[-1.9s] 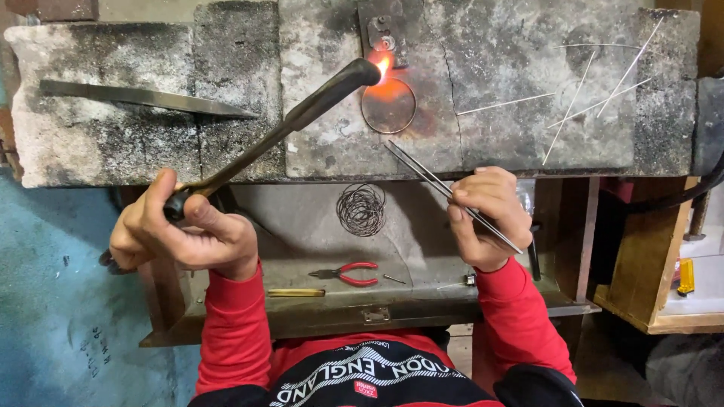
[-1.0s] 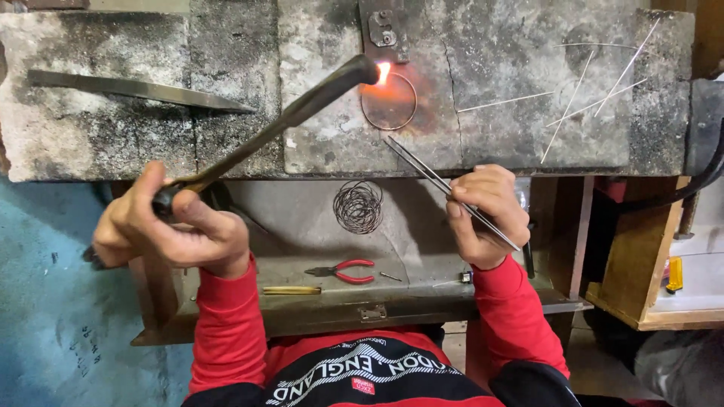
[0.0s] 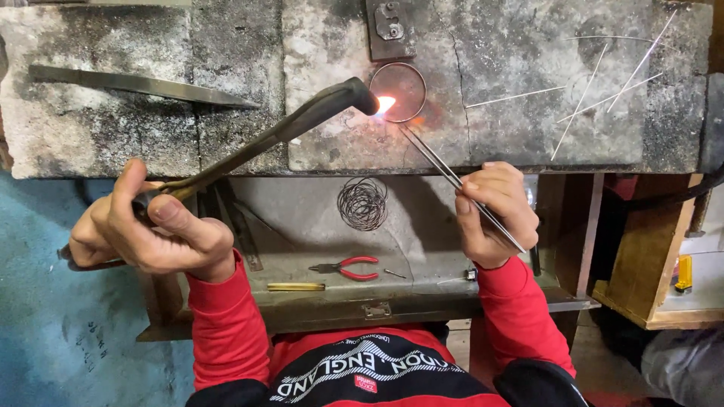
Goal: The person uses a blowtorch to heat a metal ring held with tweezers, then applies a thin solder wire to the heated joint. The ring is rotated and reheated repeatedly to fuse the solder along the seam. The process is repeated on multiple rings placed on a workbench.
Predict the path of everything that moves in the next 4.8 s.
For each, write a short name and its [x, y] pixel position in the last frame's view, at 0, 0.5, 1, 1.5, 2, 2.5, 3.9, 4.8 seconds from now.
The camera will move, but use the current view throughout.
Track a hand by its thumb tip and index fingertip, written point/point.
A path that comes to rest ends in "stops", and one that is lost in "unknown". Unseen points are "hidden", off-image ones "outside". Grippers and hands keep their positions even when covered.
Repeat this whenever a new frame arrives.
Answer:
gas blowtorch: [251, 150] [229, 141] [243, 144] [237, 139] [288, 149] [292, 148] stops
long steel tweezers: [464, 189] [461, 188] [462, 187] [476, 186] [469, 185] [504, 176] [500, 151] [491, 159]
left hand: [155, 206]/[140, 165] [142, 210]/[118, 169] [151, 205]/[132, 164] [150, 204]/[131, 165] [214, 186]/[190, 154] [219, 183]/[198, 155] stops
right hand: [463, 197]/[465, 191] [460, 194]/[464, 189] [460, 192]/[463, 191] [476, 189]/[480, 187] [468, 190]/[470, 188] [493, 176]/[498, 168] [492, 151]/[497, 148] [485, 160]/[491, 159]

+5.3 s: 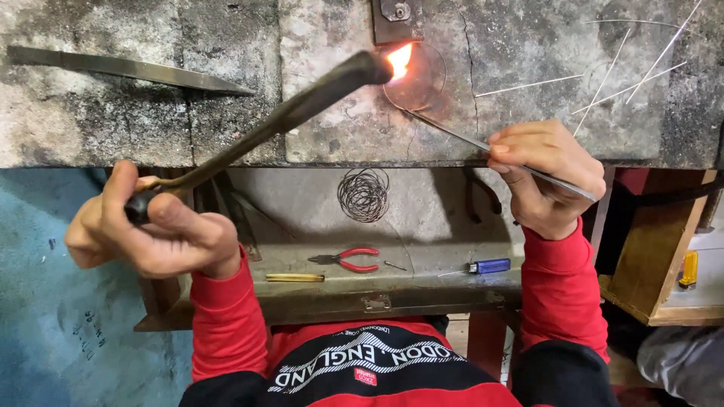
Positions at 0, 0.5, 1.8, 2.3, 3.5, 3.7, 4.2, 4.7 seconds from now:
gas blowtorch: [253, 139] [235, 127] [294, 117] [260, 113] [244, 160] [235, 142] [266, 106] [304, 126]
long steel tweezers: [502, 155] [504, 152] [515, 140] stops
left hand: [152, 205]/[130, 167] [137, 207]/[99, 160] [203, 177]/[166, 131] [163, 188]/[125, 138] [143, 229]/[107, 182] [137, 216]/[99, 170] [166, 182]/[120, 127] [204, 179]/[165, 122]
right hand: [491, 153]/[496, 156] [492, 152]/[498, 154] [501, 141]/[507, 137] [502, 139]/[508, 135] stops

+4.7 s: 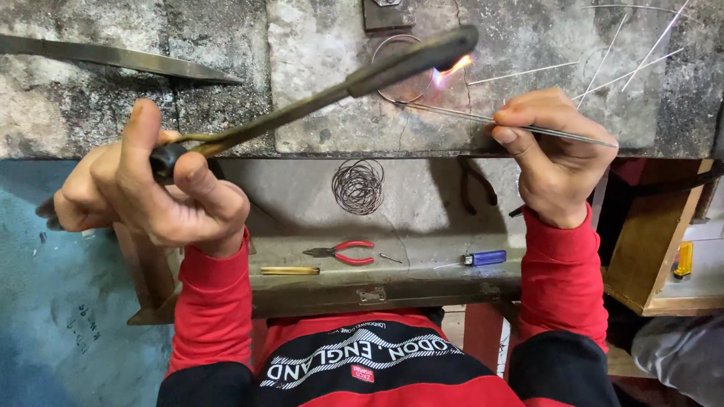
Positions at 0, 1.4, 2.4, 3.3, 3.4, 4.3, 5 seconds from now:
gas blowtorch: [292, 113] [297, 107] [219, 119] [247, 136] [249, 137] [263, 136] [285, 128]
long steel tweezers: [509, 124] [508, 138] [503, 99] [468, 167] stops
left hand: [187, 167]/[148, 108] [190, 173]/[148, 114] [104, 200]/[65, 146] [139, 194]/[103, 144] [143, 194]/[107, 145] [160, 188]/[127, 140] [208, 167]/[177, 130]
right hand: [497, 125]/[506, 119] [497, 140]/[503, 132] [501, 104]/[509, 91] [470, 173]/[478, 173] [468, 173]/[476, 173] [466, 172]/[472, 171] [465, 169]/[470, 170]

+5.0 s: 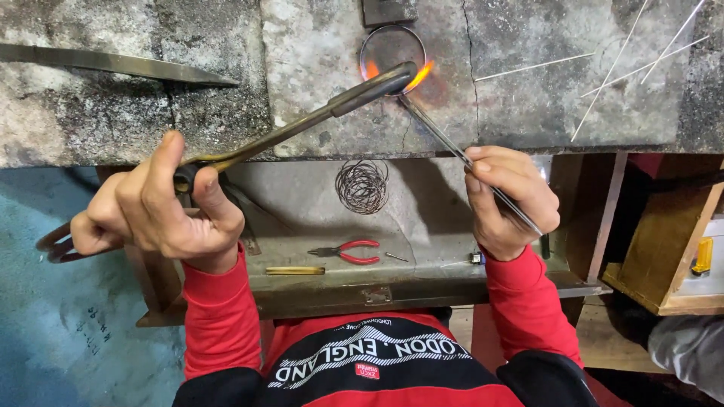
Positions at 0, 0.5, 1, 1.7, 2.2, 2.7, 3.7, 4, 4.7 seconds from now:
gas blowtorch: [283, 133] [279, 114] [278, 137] [159, 132] [179, 124] [255, 147] [281, 136] [284, 137] [282, 97]
long steel tweezers: [471, 165] [469, 164] [470, 165] [504, 131] [488, 139] [494, 168] [482, 163] stops
left hand: [202, 178]/[171, 139] [188, 178]/[150, 136] [171, 202]/[133, 152] [75, 220]/[27, 172] [83, 221]/[32, 178] [149, 214]/[108, 162] [196, 187]/[156, 146] [199, 186]/[162, 149] [178, 170]/[141, 117]
right hand: [473, 170]/[478, 171] [471, 170]/[478, 171] [471, 171]/[476, 172] [504, 139]/[514, 128] [487, 143]/[491, 138] [489, 168]/[498, 167] [481, 166]/[489, 166] [479, 167]/[486, 166] [477, 167]/[482, 163]

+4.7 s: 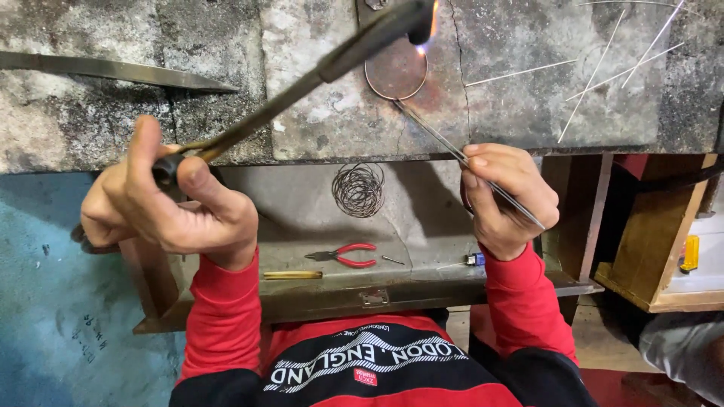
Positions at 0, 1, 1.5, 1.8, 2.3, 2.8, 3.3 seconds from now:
gas blowtorch: [283, 102] [258, 135] [218, 116] [220, 123] [230, 134] [235, 87] [275, 120]
left hand: [184, 171]/[148, 121] [148, 201]/[115, 148] [116, 199]/[60, 150] [115, 204]/[61, 151] [122, 207]/[77, 153] [135, 178]/[84, 124] [158, 187]/[125, 130]

